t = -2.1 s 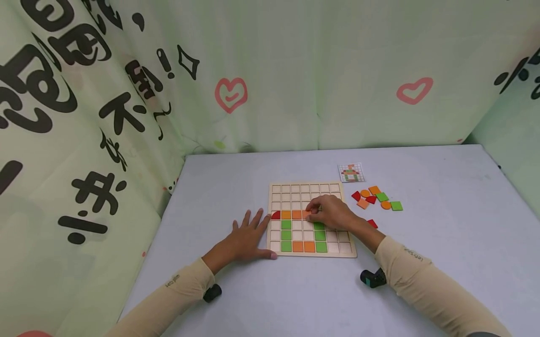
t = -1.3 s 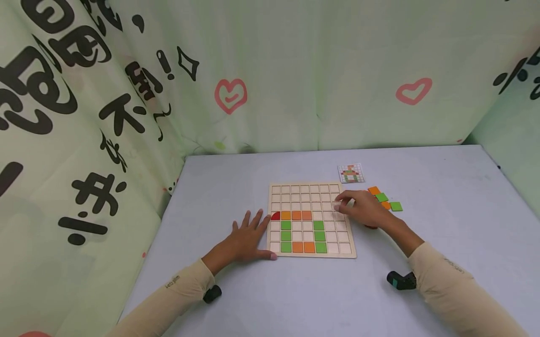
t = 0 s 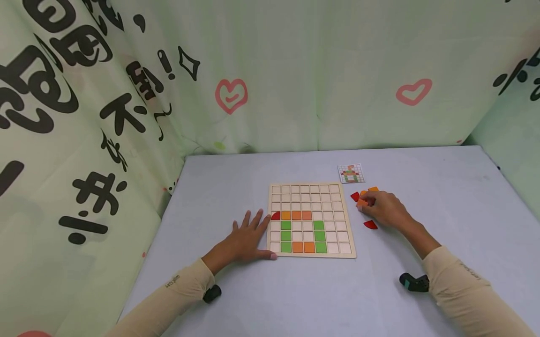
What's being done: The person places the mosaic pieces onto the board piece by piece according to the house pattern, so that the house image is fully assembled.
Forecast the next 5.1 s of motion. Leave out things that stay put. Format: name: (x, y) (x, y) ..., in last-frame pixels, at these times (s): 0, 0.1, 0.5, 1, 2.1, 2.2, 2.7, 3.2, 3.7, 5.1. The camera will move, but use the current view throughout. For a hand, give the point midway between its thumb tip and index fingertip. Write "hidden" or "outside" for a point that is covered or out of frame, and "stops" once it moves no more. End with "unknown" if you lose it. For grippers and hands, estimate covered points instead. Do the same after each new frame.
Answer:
orange square tile: (361, 203) (361, 203) (361, 203) (357, 203) (335, 211) (333, 211) (322, 213) (319, 212) (317, 214) (318, 216)
right hand: (365, 203) (365, 202) (364, 203) (361, 203) (340, 210) (338, 211) (328, 212) (325, 212) (324, 214) (373, 197)

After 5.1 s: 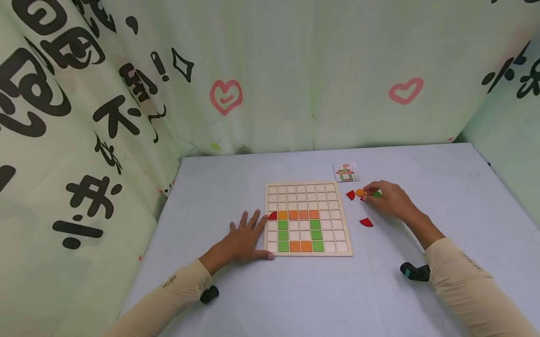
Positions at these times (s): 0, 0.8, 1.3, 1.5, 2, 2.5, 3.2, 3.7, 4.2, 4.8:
red quarter-circle tile: (364, 198) (366, 198) (367, 198) (366, 198) (353, 197) (347, 204) (328, 213) (325, 213) stops
right hand: (368, 195) (370, 198) (370, 200) (367, 200) (357, 199) (352, 202) (332, 213) stops

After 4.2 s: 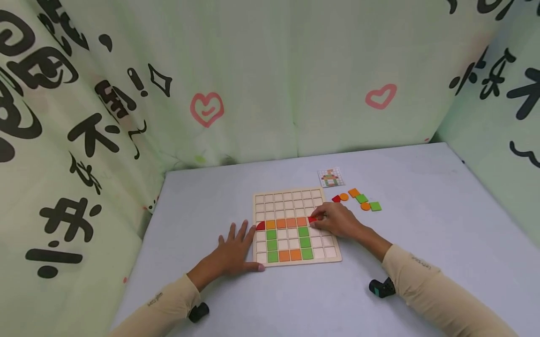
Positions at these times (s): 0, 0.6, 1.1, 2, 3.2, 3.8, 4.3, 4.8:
red quarter-circle tile: (352, 226) (352, 226) (352, 226) (352, 226) (349, 220) (347, 217) (332, 213) (316, 206)
right hand: (317, 221) (316, 221) (327, 212) (363, 208) (348, 225) (347, 220) (338, 213) (322, 208)

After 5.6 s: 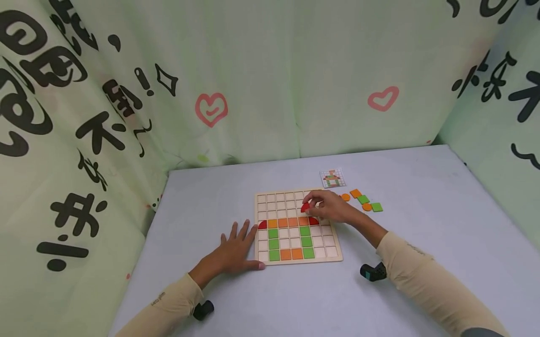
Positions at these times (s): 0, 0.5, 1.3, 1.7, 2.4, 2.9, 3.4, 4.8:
red quarter-circle tile: (305, 208) (291, 212) (274, 213) stops
right hand: (310, 207) (296, 210) (280, 213) (279, 213) (289, 207) (335, 200) (373, 203) (376, 205)

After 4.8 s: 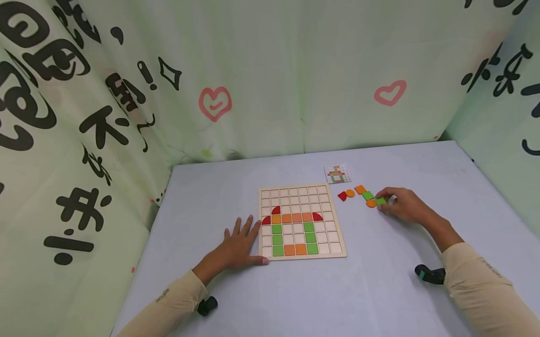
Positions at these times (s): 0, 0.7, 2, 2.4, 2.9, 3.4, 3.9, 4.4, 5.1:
green square tile: (381, 201) (371, 200) (317, 206) (302, 207) (291, 208) (286, 210) stops
right hand: (381, 202) (374, 199) (324, 205) (309, 206) (298, 207) (293, 208) (293, 208) (293, 208) (320, 192)

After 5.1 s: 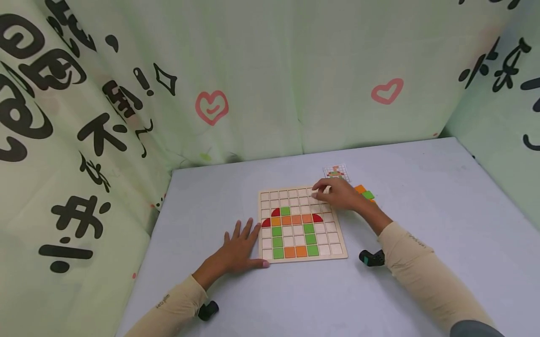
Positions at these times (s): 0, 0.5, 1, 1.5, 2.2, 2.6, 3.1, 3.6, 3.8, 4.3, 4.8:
green square tile: (368, 195) (368, 195) (367, 194) (364, 192) (332, 200) (312, 203) (299, 205) (295, 206) stops
right hand: (319, 193) (366, 191) (370, 194) (365, 192) (336, 199) (318, 204) (305, 206) (300, 207) stops

